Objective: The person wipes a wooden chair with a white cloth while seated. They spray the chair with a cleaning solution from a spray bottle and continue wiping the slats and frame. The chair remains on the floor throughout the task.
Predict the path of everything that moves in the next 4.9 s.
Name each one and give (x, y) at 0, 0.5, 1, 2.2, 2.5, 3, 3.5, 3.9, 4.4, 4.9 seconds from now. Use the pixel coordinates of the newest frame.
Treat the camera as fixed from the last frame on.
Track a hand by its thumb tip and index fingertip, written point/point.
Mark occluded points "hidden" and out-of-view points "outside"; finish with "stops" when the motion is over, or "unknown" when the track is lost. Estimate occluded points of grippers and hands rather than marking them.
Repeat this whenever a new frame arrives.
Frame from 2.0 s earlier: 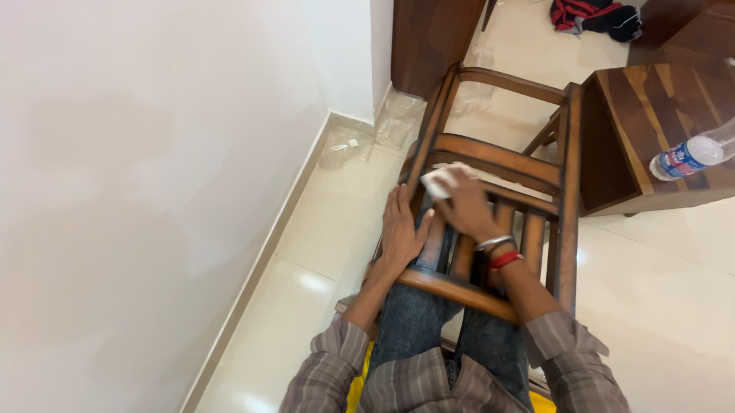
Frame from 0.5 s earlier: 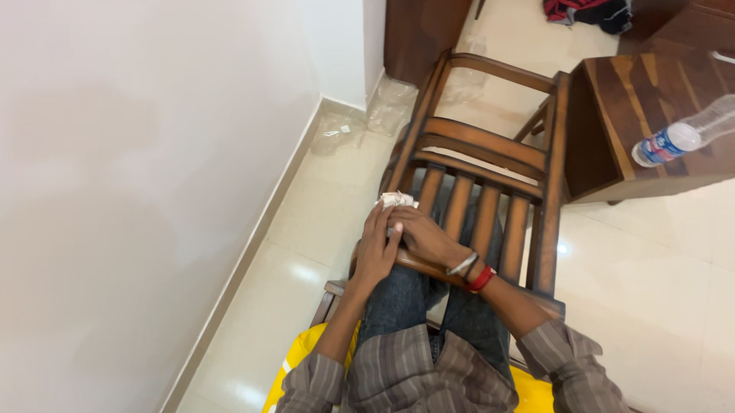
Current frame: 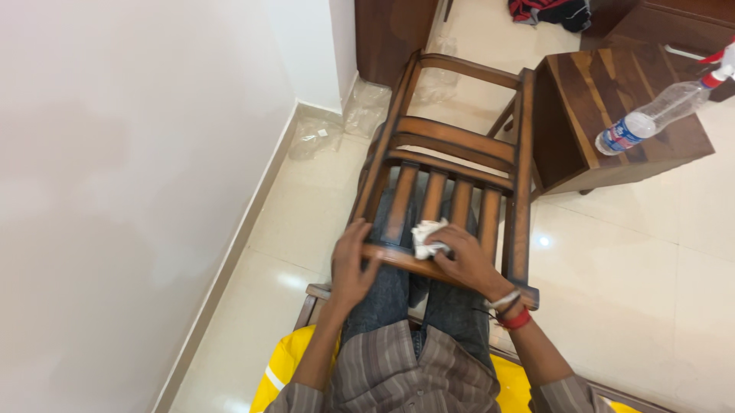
wooden slatted chair: (451, 170) (450, 167) (461, 164) (459, 146) (459, 153) (447, 158) (423, 154) (430, 162) (433, 164) (424, 167)
white cloth: (430, 239) (478, 282) (486, 266) (502, 223) (507, 254) (547, 297) (527, 285) (542, 283) hidden hidden
left hand: (379, 253)/(365, 226) (349, 256)/(342, 228) (350, 241)/(346, 221) (337, 239)/(327, 231) (326, 237)/(314, 228) (326, 253)/(318, 228) (318, 254)/(311, 232) (345, 259)/(364, 211) (358, 265)/(386, 218) (372, 277)/(406, 229)
right hand: (438, 254)/(430, 243) (458, 296)/(472, 269) (464, 281)/(483, 254) (474, 233)/(495, 210) (479, 260)/(501, 237) (510, 301)/(538, 279) (496, 290)/(513, 268) (508, 290)/(539, 261) (483, 282)/(478, 209) (486, 292)/(463, 218)

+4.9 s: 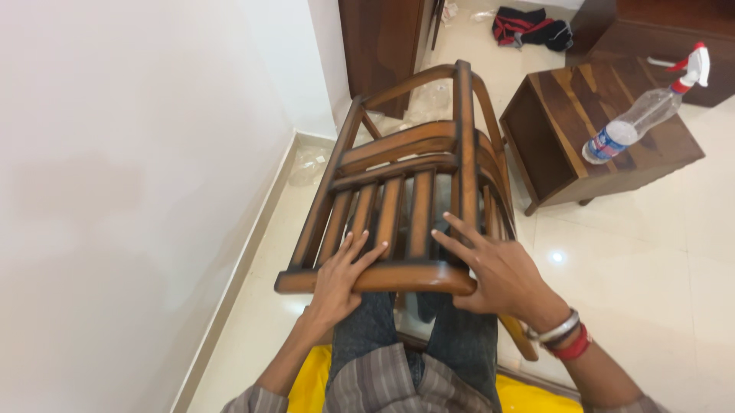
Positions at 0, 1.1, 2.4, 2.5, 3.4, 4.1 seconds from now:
wooden slatted chair: (400, 181) (408, 192) (416, 193) stops
white cloth: hidden hidden (474, 219) (452, 205) (451, 235) (455, 242)
clear spray bottle with red and white trigger: (643, 116) (643, 116) (643, 116) (643, 116) (643, 116) (625, 108)
left hand: (354, 290)/(384, 241) (388, 294)/(423, 263) (410, 302)/(435, 273) (409, 298)/(434, 272) (452, 235)/(447, 219) (451, 237)/(448, 229)
right hand: (462, 301)/(437, 228) (471, 312)/(459, 270) (476, 201)/(477, 190) (448, 208)/(450, 192) (555, 175)/(564, 166) (629, 100)/(650, 91)

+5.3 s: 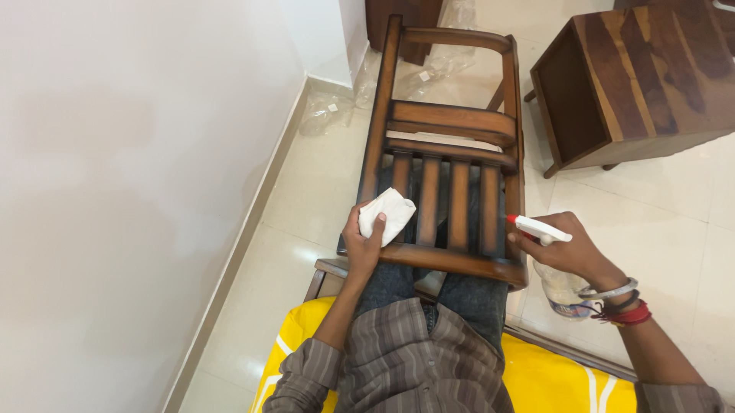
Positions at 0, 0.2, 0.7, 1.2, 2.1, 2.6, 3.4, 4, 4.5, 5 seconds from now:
white cloth: (387, 216) (387, 217) (406, 224) (446, 203) (441, 188) (467, 191) (552, 205) (523, 193) (441, 211) (431, 173)
clear spray bottle with red and white trigger: (555, 270) (564, 274) (605, 280) (555, 231) (572, 161) (694, 107) (695, 88) (698, 82) stops
left hand: (381, 215)/(374, 204) (382, 214)/(375, 205) (402, 222)/(396, 209) (440, 203)/(438, 187) (431, 188)/(436, 172) (460, 190)/(465, 177) (542, 214)/(555, 189) (515, 200)/(515, 166) (436, 214)/(437, 192) (387, 222)/(388, 213)
right hand: (511, 243)/(523, 242) (521, 250)/(529, 249) (581, 237)/(586, 245) (514, 201)/(524, 208) (560, 112)/(564, 116) outside (727, 43)/outside (689, 83)/outside (447, 217)/(452, 198) (444, 194)/(443, 180)

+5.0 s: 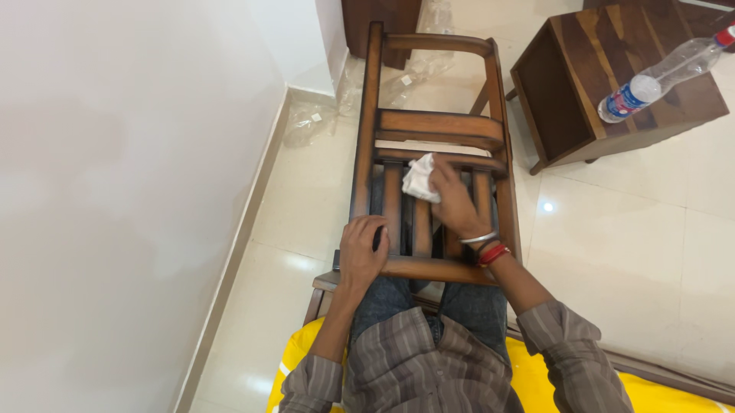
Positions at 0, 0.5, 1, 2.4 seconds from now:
white cloth: (421, 179) (412, 214) (413, 203) (410, 201)
left hand: (382, 232)/(383, 224) (371, 224)/(370, 216) (389, 225)/(390, 210) (396, 204)/(389, 182)
right hand: (436, 199)/(434, 185) (438, 230)/(407, 203) (439, 215)/(408, 190) (422, 214)/(409, 198)

